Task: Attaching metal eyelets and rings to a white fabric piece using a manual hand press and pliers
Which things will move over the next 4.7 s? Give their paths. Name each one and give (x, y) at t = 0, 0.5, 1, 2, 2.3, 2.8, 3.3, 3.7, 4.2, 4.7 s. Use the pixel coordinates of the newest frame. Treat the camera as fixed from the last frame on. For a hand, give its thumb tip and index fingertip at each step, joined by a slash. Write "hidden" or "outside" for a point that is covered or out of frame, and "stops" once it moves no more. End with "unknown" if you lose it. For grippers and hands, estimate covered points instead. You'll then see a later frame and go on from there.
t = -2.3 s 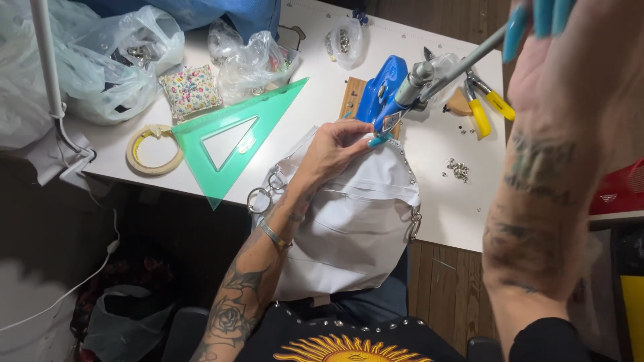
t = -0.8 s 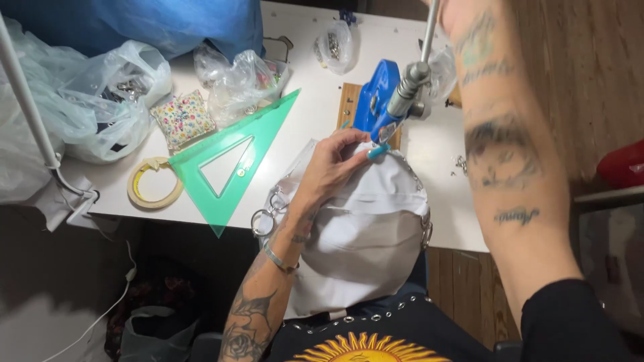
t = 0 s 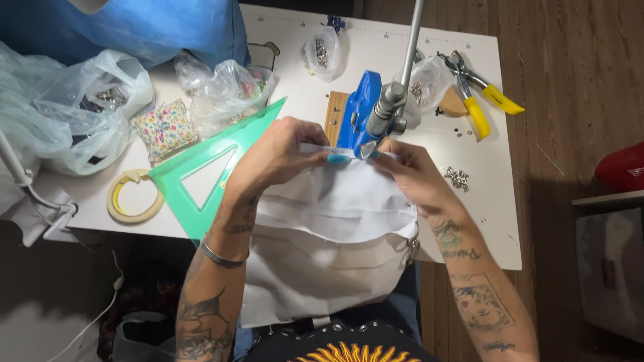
white fabric bag with eyelets and rings: (327, 236) (325, 237) (330, 224) (334, 219) (332, 228) (349, 287) (349, 305) (352, 284) (343, 277) (342, 272)
left hand: (337, 157)/(328, 150) (357, 162)/(351, 144) (359, 156)/(357, 145) (365, 168)/(356, 156) (344, 173)/(341, 163) (346, 236)/(343, 225) (344, 266)/(337, 271) (343, 281)/(338, 269) (329, 292)/(331, 271) (327, 273)/(333, 253)
right hand: (371, 153)/(377, 167) (370, 151)/(372, 164) (382, 138)/(376, 165) (384, 159)/(382, 171) (391, 164)/(388, 184) (390, 245)/(390, 246) (397, 271)/(399, 273) (390, 271)/(378, 274) (394, 259)/(391, 265) (393, 251)/(391, 255)

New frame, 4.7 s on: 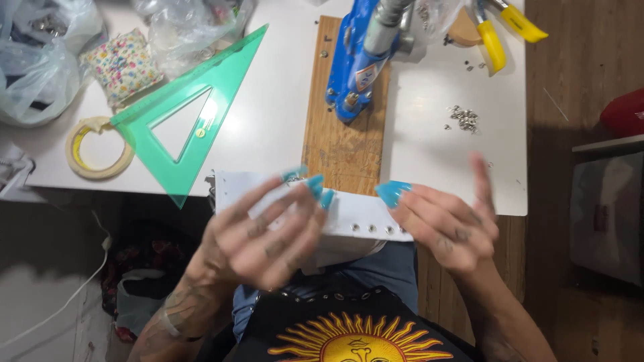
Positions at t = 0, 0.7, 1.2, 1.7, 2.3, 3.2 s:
white fabric bag with eyelets and rings: (337, 229) (320, 223) (309, 233) (296, 228) (314, 200) (325, 196)
left hand: (319, 231)/(326, 209) (296, 230)/(301, 217) (285, 218)/(317, 199) (299, 177)/(327, 160) (316, 111)/(329, 107) (321, 92)/(326, 93)
right hand: (394, 204)/(392, 209) (443, 121)/(456, 122) (359, 98)/(362, 92) (364, 109)/(366, 93) (371, 116)/(370, 137) (373, 103)/(375, 114)

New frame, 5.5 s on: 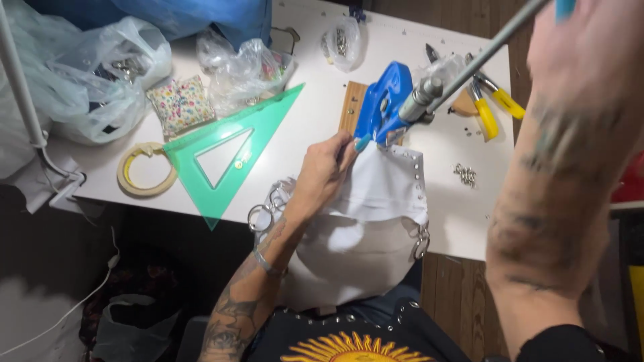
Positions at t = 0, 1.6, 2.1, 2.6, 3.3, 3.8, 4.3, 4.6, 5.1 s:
white fabric bag with eyelets and rings: (354, 226) (357, 218) (361, 218) (356, 221) (356, 228) (362, 259) outside outside (381, 267)
metal lever of the blue hand press: hidden (489, 26) (447, 41) stops
left hand: (355, 145)/(347, 157) (355, 137)/(350, 152) (357, 132)/(354, 149) (364, 133)/(361, 146) (367, 140)/(364, 148) (340, 234)/(352, 206) (385, 346)/(379, 346) (373, 351)/outside (338, 223)/(337, 209)

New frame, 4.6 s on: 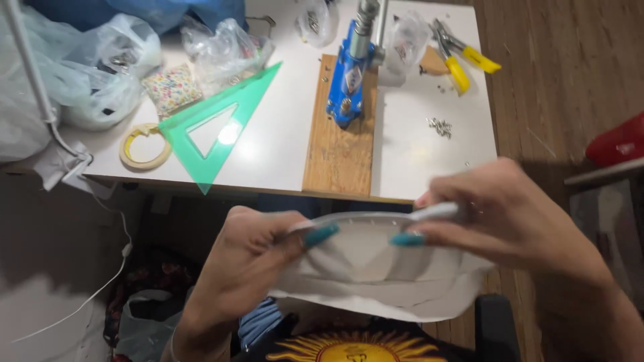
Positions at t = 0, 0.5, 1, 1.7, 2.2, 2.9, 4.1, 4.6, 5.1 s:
white fabric bag with eyelets and rings: (377, 266) (353, 205) (365, 195) (349, 188) (341, 190) (338, 170) (346, 166) stops
small silver eyelet: hidden hidden hidden (353, 100) (339, 104) (344, 98) stops
left hand: (319, 232)/(312, 256) (309, 167)/(309, 157) (306, 156)/(309, 158) (295, 151)/(296, 169) (286, 154)/(291, 169) (320, 110)/(321, 113) (322, 85)/(324, 96) stops
right hand: (409, 238)/(433, 237) (374, 171)/(383, 179) (447, 130)/(462, 133) (364, 100)/(364, 90) (341, 92)/(346, 92) (358, 113)/(357, 114) (359, 93)/(359, 101) (356, 94)/(357, 104) (354, 93)/(354, 103)

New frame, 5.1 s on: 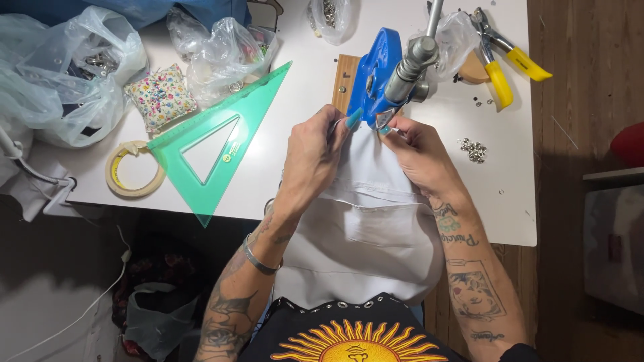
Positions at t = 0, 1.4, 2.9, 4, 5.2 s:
left hand: (345, 119)/(344, 133) (344, 133)/(339, 145) (353, 147)/(359, 138) (347, 148)/(352, 145) (345, 125)/(346, 141)
right hand: (378, 126)/(377, 137) (374, 126)/(380, 131) (388, 137)/(392, 131) (380, 139)/(383, 129) (383, 126)/(388, 130)

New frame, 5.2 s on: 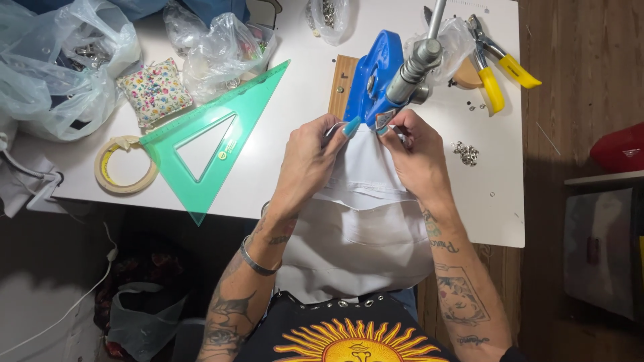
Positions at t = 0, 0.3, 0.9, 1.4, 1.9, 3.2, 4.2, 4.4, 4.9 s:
white fabric bag with eyelets and rings: (360, 216) (361, 219) (362, 222) (356, 221) (358, 230) (364, 224) (367, 198) (368, 209) (395, 273)
metal lever of the blue hand press: (438, 16) (438, 16) (438, 16) (455, 39) (480, 73) outside (435, 8) stops
left hand: (345, 125)/(345, 141) (343, 135)/(349, 99) (371, 136)/(372, 123) (363, 136)/(364, 122) (366, 142)/(365, 128) (365, 142)/(364, 123) (331, 121)/(328, 128) (333, 151)/(326, 142) (370, 243)/(353, 254)
right hand: (381, 127)/(386, 130) (381, 130)/(386, 129) (394, 130)/(412, 103) unknown

